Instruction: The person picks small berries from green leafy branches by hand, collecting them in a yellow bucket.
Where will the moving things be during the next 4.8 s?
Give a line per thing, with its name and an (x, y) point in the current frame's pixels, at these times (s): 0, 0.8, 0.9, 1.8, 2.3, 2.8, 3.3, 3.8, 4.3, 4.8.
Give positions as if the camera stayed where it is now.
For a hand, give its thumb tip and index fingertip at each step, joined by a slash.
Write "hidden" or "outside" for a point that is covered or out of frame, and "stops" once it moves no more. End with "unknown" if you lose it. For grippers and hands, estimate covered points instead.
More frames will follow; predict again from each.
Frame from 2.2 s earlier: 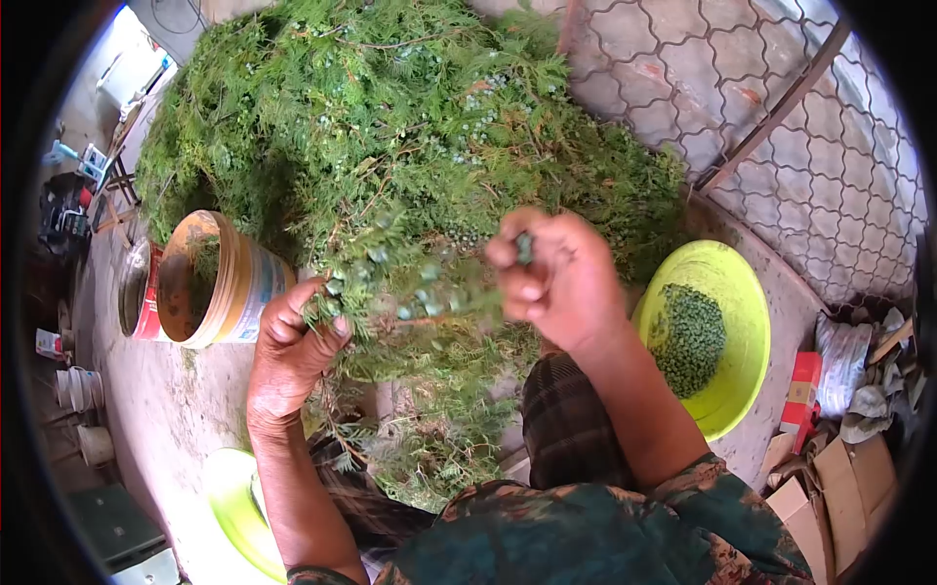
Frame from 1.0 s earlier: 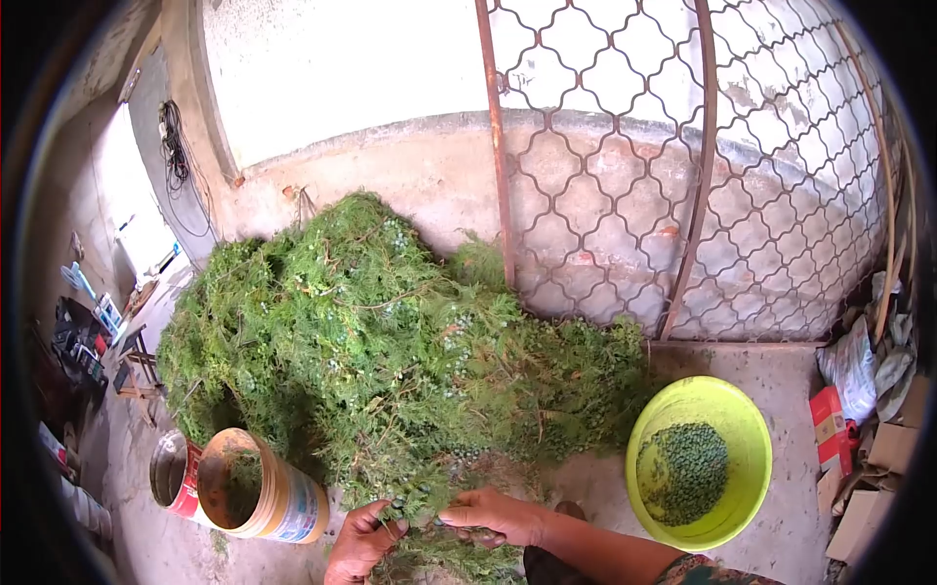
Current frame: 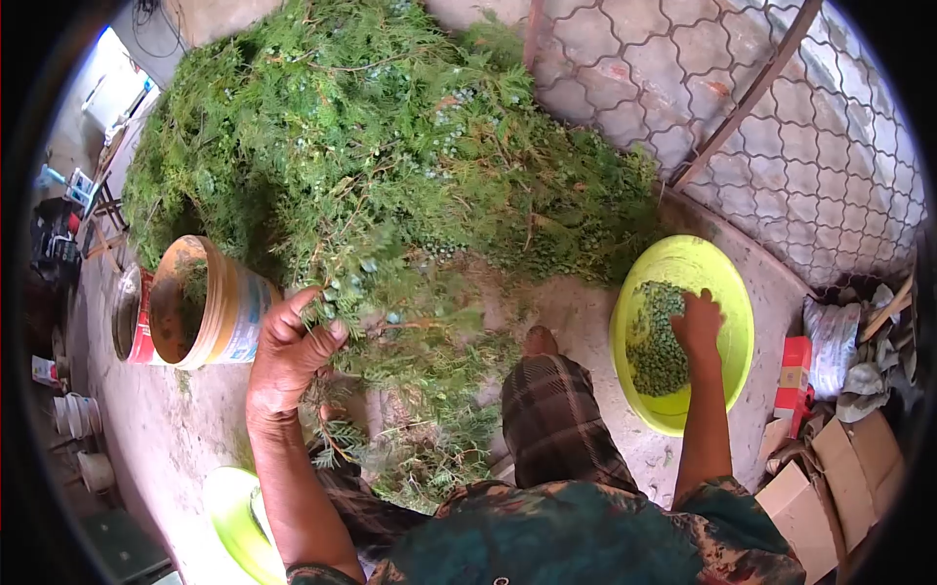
green cypress branch: (373, 322) (379, 330) (373, 330) (384, 327) (381, 325) (374, 327) (388, 332) (394, 332) (394, 329) (410, 343)
handful of green berries: hidden hidden (563, 239) hidden hidden (508, 295) (444, 306) hidden hidden hidden
left hand: (339, 327)/(328, 286) (342, 316)/(332, 282) (326, 305)/(314, 273) (348, 307)/(343, 276) (350, 313)/(339, 283) (339, 319)/(328, 281) (372, 320)/(368, 291) (356, 320)/(342, 280) (360, 328)/(352, 291) (398, 332)/(405, 312)
right hand: (670, 287)/(677, 275) (546, 245)/(536, 250) (569, 226)/(551, 227) (454, 300)/(456, 314) (421, 320)/(414, 332) (486, 272)/(478, 292) (413, 314)/(416, 318) (432, 318)/(419, 301) (458, 310)/(447, 284) (415, 323)/(422, 300)

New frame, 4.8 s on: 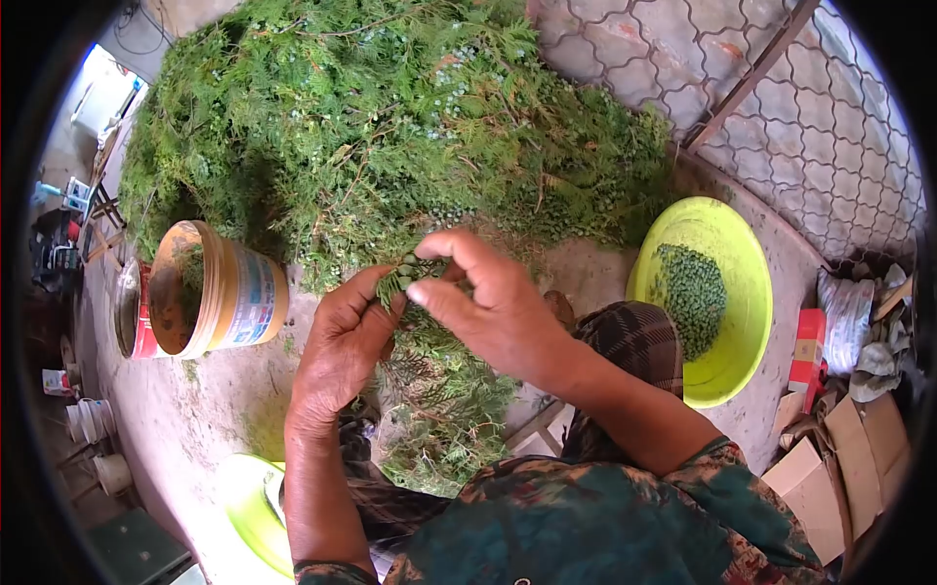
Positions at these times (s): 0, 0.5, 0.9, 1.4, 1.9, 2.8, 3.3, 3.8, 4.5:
green cypress branch: (414, 314) (430, 315) (435, 318) (400, 311) (420, 330) (434, 337) (448, 333) (398, 336) (391, 314)
handful of green berries: hidden hidden hidden (512, 265) (427, 273) (461, 268) hidden hidden hidden
left hand: (401, 302)/(408, 279) (414, 313)/(426, 288) (416, 315)/(416, 305) (374, 281)/(383, 270) (410, 298)/(420, 294) (411, 319)/(418, 307) (415, 311)/(423, 308) (353, 295)/(360, 288) (352, 288)/(353, 273)
right hand: (419, 290)/(427, 263) (427, 294)/(423, 262) (431, 294)/(452, 287) (504, 232)/(486, 254) (413, 273)/(431, 276) (440, 292)/(429, 270) (486, 245)/(485, 237) (712, 250)/(720, 238) (433, 286)/(434, 235)

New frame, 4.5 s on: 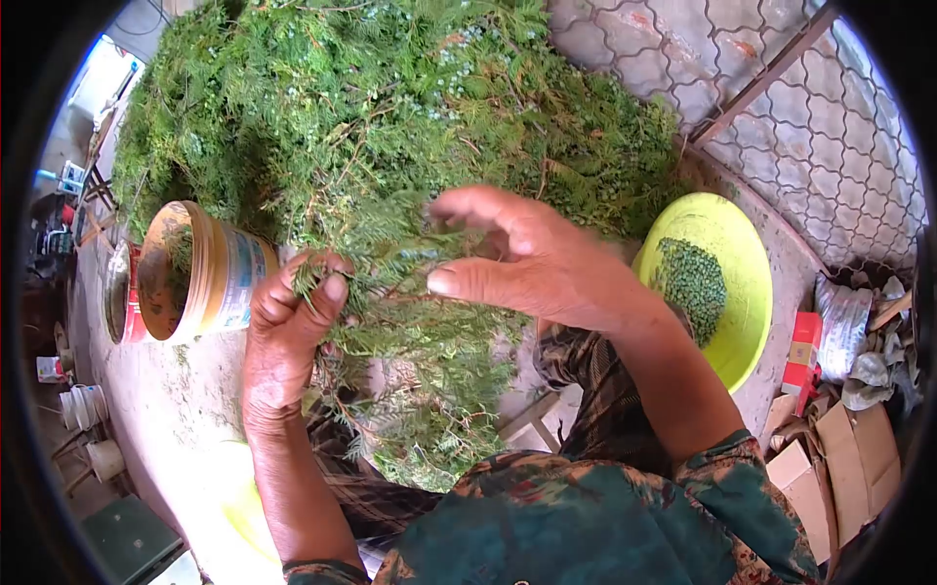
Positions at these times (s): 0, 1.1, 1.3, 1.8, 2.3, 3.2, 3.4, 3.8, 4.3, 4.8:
green cypress branch: (388, 307) (395, 321) (412, 317) (414, 310) (408, 326) (376, 213) (345, 232) (345, 237) (460, 336) hidden
left hand: (345, 278)/(347, 261) (345, 282)/(345, 269) (353, 276)/(354, 263) (366, 277)/(365, 270) (375, 282)/(375, 269) (328, 264)/(332, 237) (323, 250)/(342, 248) (354, 274)/(368, 268) (421, 363)/(428, 339) (439, 277)/(437, 269)
right hand: (436, 278)/(437, 220) (431, 266)/(427, 244) (435, 255)/(439, 238) (489, 230)/(468, 239) (440, 268)/(450, 270) (482, 341)/(486, 342) (461, 284)/(464, 290) (436, 285)/(432, 290) (539, 211)/(524, 219) (527, 229)/(527, 234)

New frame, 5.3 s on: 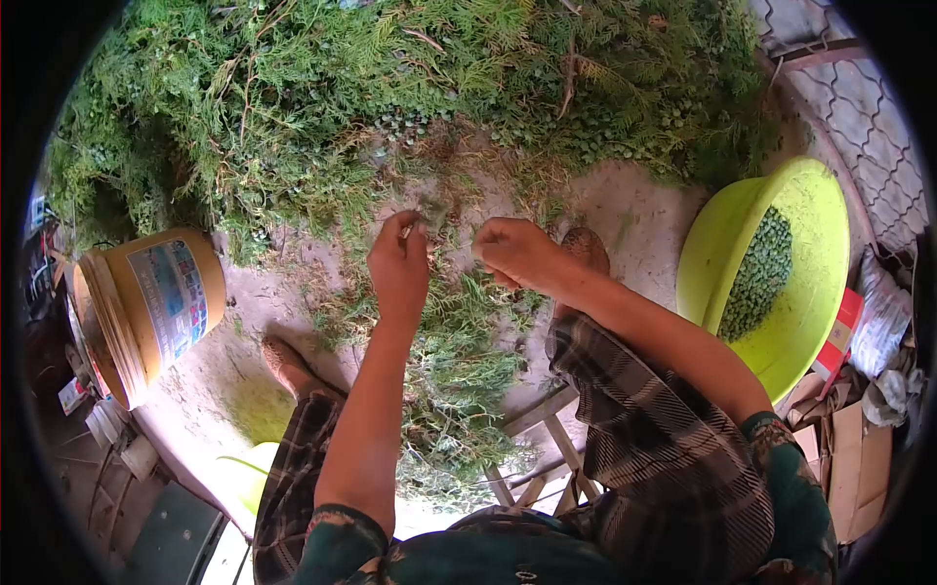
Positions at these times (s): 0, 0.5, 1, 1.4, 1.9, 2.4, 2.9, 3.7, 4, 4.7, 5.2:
heap of stripped cypress sprigs: (457, 380) (457, 380) (457, 380) (457, 380) (457, 380) (457, 380) (457, 380) (457, 380) (457, 380) (457, 380) (447, 445)
handful of green berries: hidden hidden hidden hidden hidden hidden hidden hidden hidden (531, 238) (559, 230)
left hand: (421, 228)/(415, 218) (476, 285)/(474, 266) (378, 207)/(373, 205) (423, 207)/(419, 199) (462, 244)/(456, 227) (477, 230)/(471, 223) (479, 234)/(473, 233) (478, 254)/(477, 259) (428, 277)/(425, 276) (472, 206)/(458, 172) (407, 482)/(413, 463)
right hand: (476, 251)/(479, 259) (485, 284)/(491, 294) (495, 229)/(493, 240) (501, 232)/(500, 246) (485, 223)/(487, 218) (511, 218)/(511, 213) (494, 238)/(493, 225) (499, 230)/(502, 241) (510, 231)/(511, 243) (527, 211)/(519, 230) (554, 205)/(549, 222)

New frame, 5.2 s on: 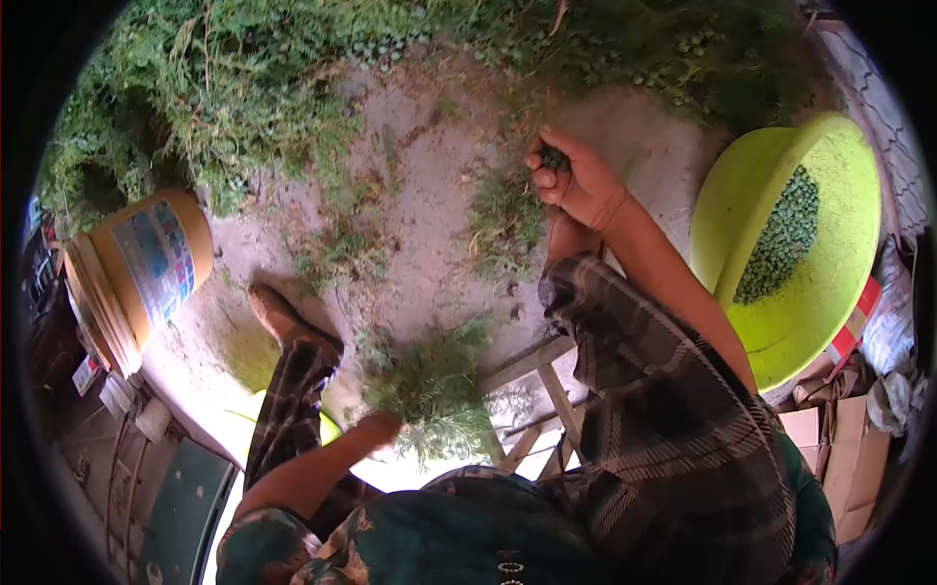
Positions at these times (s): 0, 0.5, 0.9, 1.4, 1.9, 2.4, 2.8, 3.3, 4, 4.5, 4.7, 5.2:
handful of green berries: (552, 158) (553, 162) (561, 166) (555, 166) (545, 170) (474, 212) (476, 206) hidden hidden hidden hidden hidden
small cypress sprig: hidden hidden hidden hidden (352, 207) (439, 215) (453, 202) (450, 204) (450, 189) (456, 189) (455, 202) (461, 182)
left hand: (395, 430)/(402, 409) (529, 133)/(530, 89) (434, 405)/(446, 385) (364, 155)/(338, 124) (354, 222)/(347, 209) (429, 219)/(435, 207) (446, 207)/(450, 201) (440, 202)/(442, 203) (425, 187)/(433, 187) (441, 194)/(448, 197) (437, 191)/(449, 197) (460, 200)/(462, 203)
right hand: (547, 129)/(540, 148) (547, 135)/(541, 153) (557, 138)/(550, 155) (552, 136)/(546, 155) (536, 141)/(533, 161) (468, 184)/(451, 204) (469, 169)/(448, 203) (462, 178)/(458, 190) (493, 162)/(482, 170) (459, 193)/(468, 210) (466, 196)/(473, 211) (472, 191)/(478, 209)

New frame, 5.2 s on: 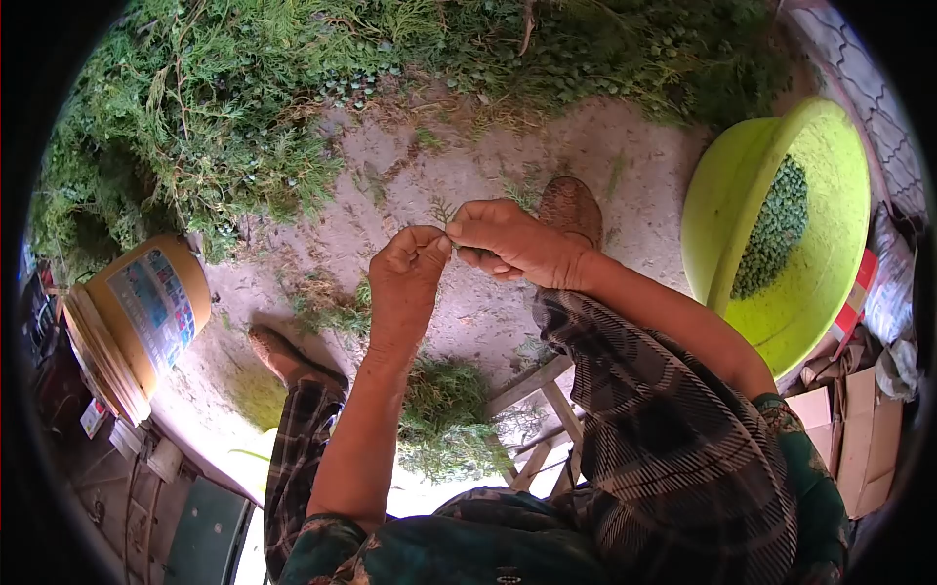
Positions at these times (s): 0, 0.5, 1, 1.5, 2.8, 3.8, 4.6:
handful of green berries: hidden (497, 214) (493, 230) (486, 233) (476, 204) (480, 206) (513, 207)
small cypress sprig: hidden hidden hidden (292, 180) (434, 227) (439, 213) (440, 227)
left hand: (445, 237)/(448, 239) (422, 302)/(427, 304) (346, 201)/(345, 206) (304, 187)/(291, 185) (419, 233)/(426, 230) (422, 216)/(431, 222) (419, 211)/(426, 217)
right hand: (455, 228)/(464, 244) (498, 186)/(484, 214) (478, 194)/(473, 221) (471, 205)/(465, 231) (441, 212)/(436, 208) (444, 224)/(444, 215) (495, 173)/(480, 207)

